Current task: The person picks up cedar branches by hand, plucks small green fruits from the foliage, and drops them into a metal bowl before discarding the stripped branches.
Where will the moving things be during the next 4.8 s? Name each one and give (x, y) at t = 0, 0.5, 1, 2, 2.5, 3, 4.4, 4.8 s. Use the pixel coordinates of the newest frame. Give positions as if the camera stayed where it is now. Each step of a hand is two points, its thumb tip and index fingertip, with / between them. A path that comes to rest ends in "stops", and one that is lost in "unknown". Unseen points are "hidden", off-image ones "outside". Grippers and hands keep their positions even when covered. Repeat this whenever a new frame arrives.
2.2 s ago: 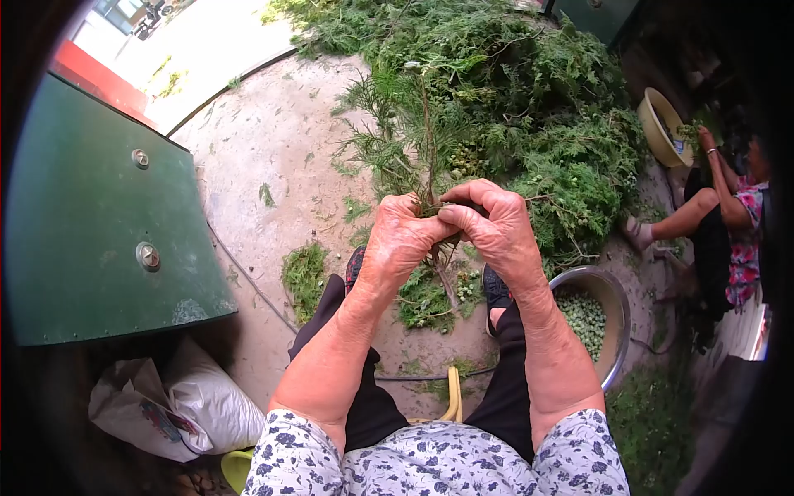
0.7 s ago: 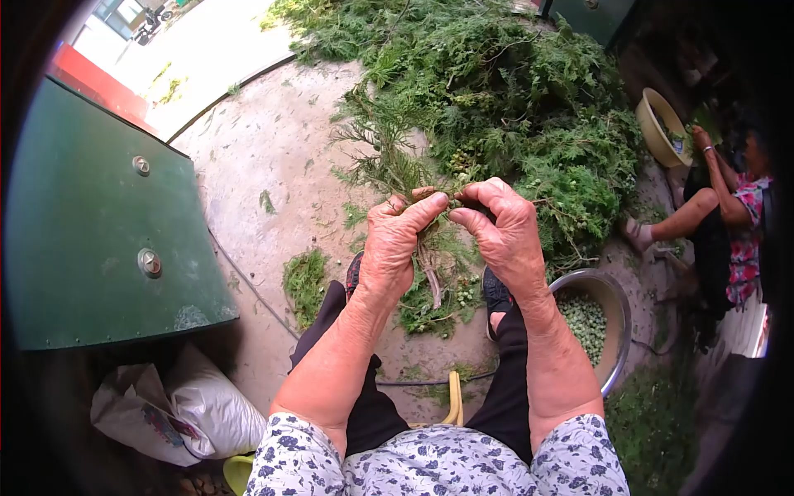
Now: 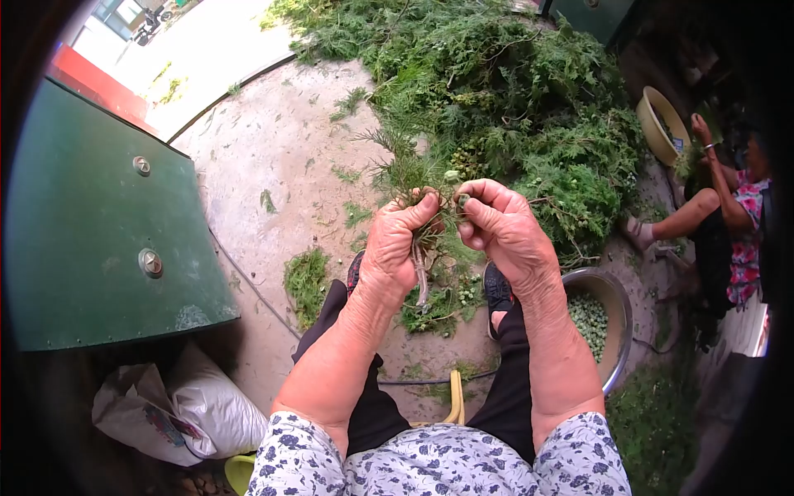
leafy cedar branch: (416, 205) (415, 200) (434, 194) (463, 203) (433, 210) (424, 210) (418, 200) (431, 203)
left hand: (434, 197)/(433, 194) (438, 199)/(437, 196) (469, 216)/(469, 208) (477, 237)/(446, 228) (422, 175)/(435, 186) (429, 188)/(431, 199) (393, 163)/(394, 170) (360, 156)/(373, 156)
right hand: (468, 205)/(460, 198) (472, 195)/(469, 171) (494, 179)/(480, 194) (462, 206)/(469, 222) (430, 246)/(441, 247) (451, 224)/(451, 210) (414, 242)/(439, 239) (426, 222)/(435, 206)

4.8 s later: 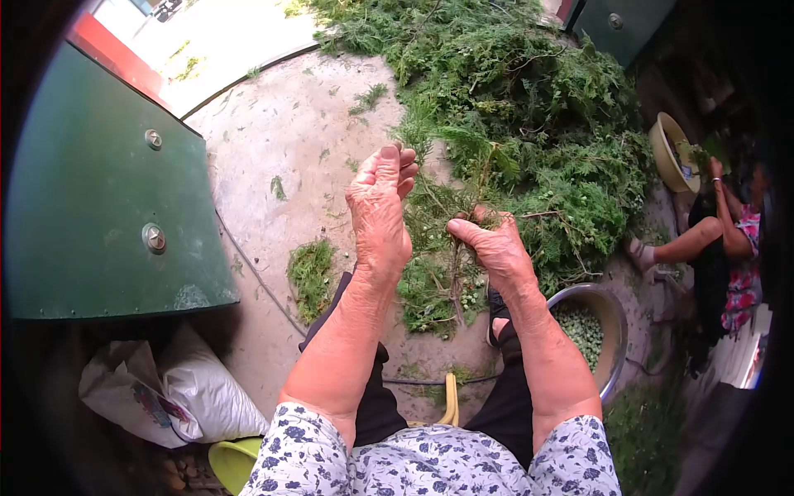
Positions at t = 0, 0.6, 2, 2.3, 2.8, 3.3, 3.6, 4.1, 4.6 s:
leafy cedar branch: (457, 205) (445, 184) (454, 214) (454, 211) (456, 209) (453, 215) (455, 210) (452, 217) (452, 220)
left hand: (396, 150)/(407, 152) (405, 152)/(418, 149) (476, 202)/(477, 197) (479, 197)/(481, 202) (479, 200)/(481, 199) (475, 204)/(480, 204) (473, 209)/(475, 217) (473, 199)/(473, 194) (475, 203)/(477, 201)
right hand: (451, 222)/(459, 207) (460, 231)/(459, 216) (519, 180)/(509, 185) (492, 199)/(491, 174) (491, 196)/(489, 186) (492, 196)/(482, 185) (482, 205)/(477, 195) (513, 185)/(495, 184) (500, 191)/(490, 189)

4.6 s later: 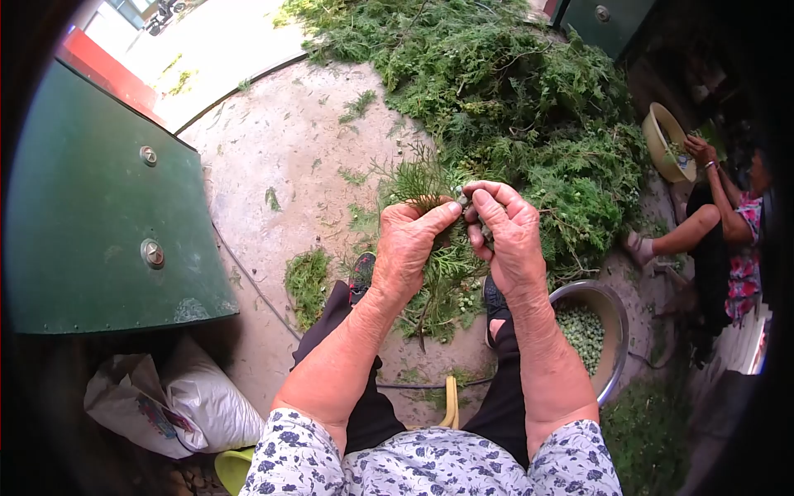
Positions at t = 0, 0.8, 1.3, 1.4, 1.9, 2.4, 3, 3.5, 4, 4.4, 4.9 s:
leafy cedar branch: (433, 226) (434, 227) (439, 231) (438, 228) (435, 226) (438, 227) (431, 230) (439, 232) (439, 231) (442, 232) (447, 236)
handful of small green fruits: (483, 226) (496, 227) (599, 324) hidden hidden hidden hidden hidden hidden hidden hidden
left hand: (455, 208)/(458, 206) (448, 204)/(448, 203) (433, 196)/(431, 194) (431, 193)/(429, 192) (427, 194)/(426, 193) (425, 194)/(429, 192) (443, 200)/(446, 199) (451, 210)/(456, 206) (457, 208)/(460, 208) (466, 217)/(470, 211) (470, 221)/(471, 217)
right hand: (479, 194)/(470, 193) (512, 184)/(482, 199) (601, 300)/(597, 304) (595, 335)/(593, 337) (605, 352)/(606, 349) (612, 347)/(619, 341) (472, 193)/(465, 202) (465, 201)/(460, 219) (489, 197)/(491, 185) (488, 196)/(478, 202) (472, 213)/(469, 207)

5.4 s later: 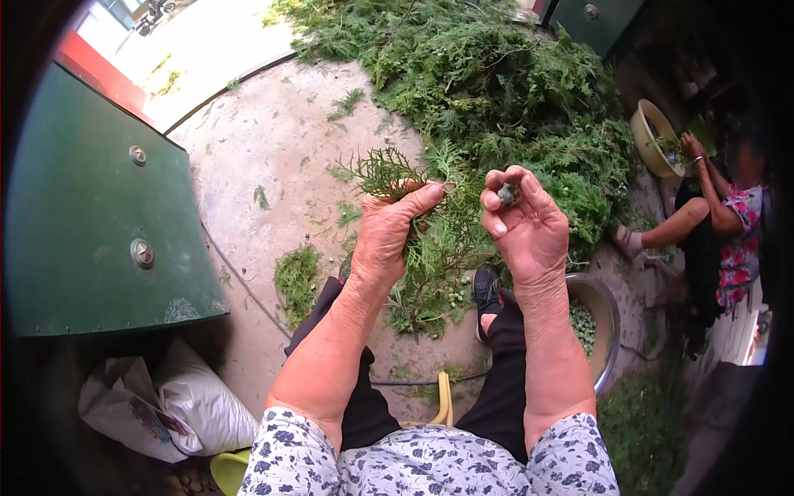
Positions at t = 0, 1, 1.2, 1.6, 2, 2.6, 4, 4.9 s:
leafy cedar branch: (424, 221) (439, 229) (440, 231) (438, 227) (425, 218) (417, 208) (480, 182) (469, 165)
left hand: (440, 191)/(437, 188) (442, 195)/(440, 188) (448, 201)/(448, 195) (451, 205)/(448, 199) (423, 181)/(417, 180) (412, 174)/(410, 181) (358, 154)/(369, 168) (379, 172)/(379, 170)
right hand: (531, 172)/(511, 173) (472, 199)/(456, 196) (471, 197)/(466, 190) (467, 204)/(470, 192) (537, 191)/(532, 179) (580, 311)/(582, 297) (538, 204)/(503, 212) (530, 189)/(488, 190)

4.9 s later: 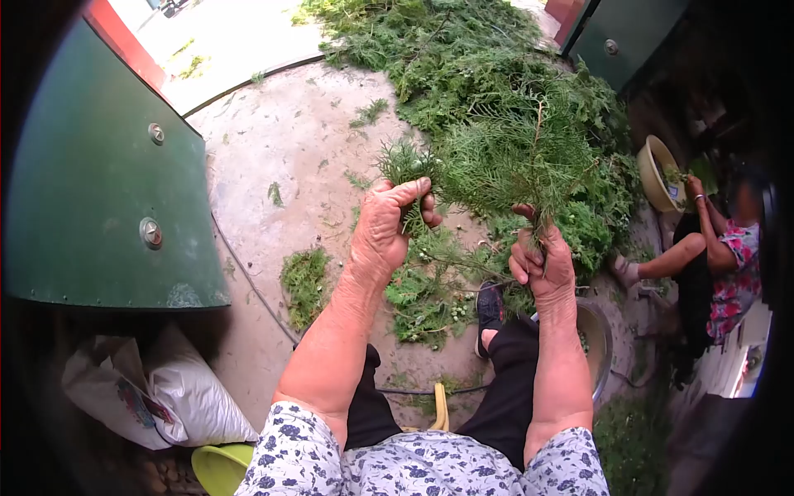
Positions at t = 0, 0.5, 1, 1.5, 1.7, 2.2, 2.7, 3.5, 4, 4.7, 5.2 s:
leafy cedar branch: (502, 186) (473, 184) (459, 201) (481, 225) (477, 224) (474, 222) (470, 222) stops
left hand: (423, 182)/(421, 181) (449, 199)/(450, 181) (447, 217)/(447, 199) (476, 223)/(478, 216) (480, 217)/(482, 210) (468, 208)/(471, 214) (470, 208)/(466, 216) (463, 200)/(454, 213) (471, 211)/(451, 219) (482, 219)/(478, 214) (471, 212)/(470, 204)
right hand: (552, 212)/(514, 210) (520, 221)/(506, 246) (510, 213)/(504, 212) (511, 226)/(503, 202) (507, 227)/(500, 209) (499, 220)/(488, 215) (497, 215)/(482, 216) (497, 217)/(485, 214) (491, 225)/(482, 222) (574, 203)/(565, 198) (496, 240)/(499, 229)

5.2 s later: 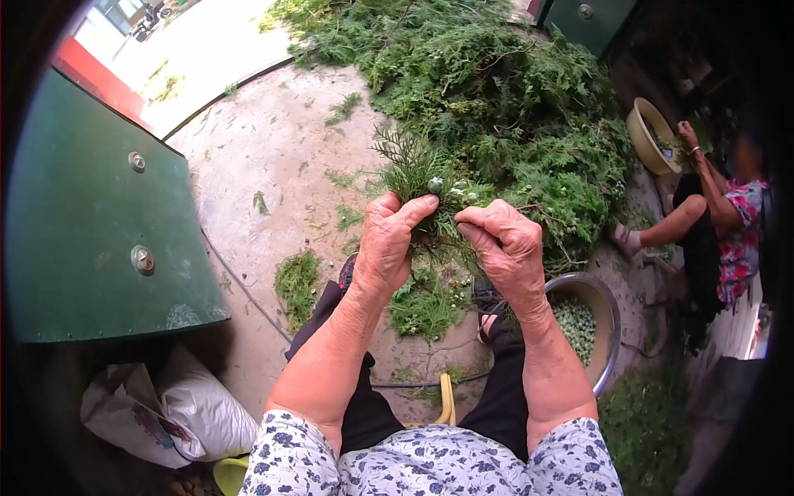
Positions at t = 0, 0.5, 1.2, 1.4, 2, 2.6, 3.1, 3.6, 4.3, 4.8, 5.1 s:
leafy cedar branch: (429, 208) (430, 209) (425, 210) (431, 210) (435, 213) (438, 213) (438, 211) (443, 223) (446, 216) (447, 221) (428, 223)
handful of small green fruits: hidden hidden (501, 211) (494, 227) hidden hidden (483, 206) hidden hidden hidden (514, 207)
left hand: (434, 202)/(432, 194) (448, 211)/(451, 199) (444, 210)/(442, 196) (446, 211)/(442, 195) (451, 213)/(451, 198) (459, 222)/(460, 209) (447, 204)/(447, 196) (448, 206)/(451, 195) (452, 207)/(452, 196) (466, 223)/(467, 210) (442, 213)/(439, 200)
right hand: (464, 228)/(467, 217) (456, 205)/(464, 190) (515, 177)/(501, 178) (493, 187)/(480, 189) (471, 198)/(468, 197) (467, 205)/(462, 195) (478, 203)/(474, 184) (472, 203)/(464, 200) (486, 195)/(470, 191) (483, 195)/(473, 200) (525, 181)/(514, 179)

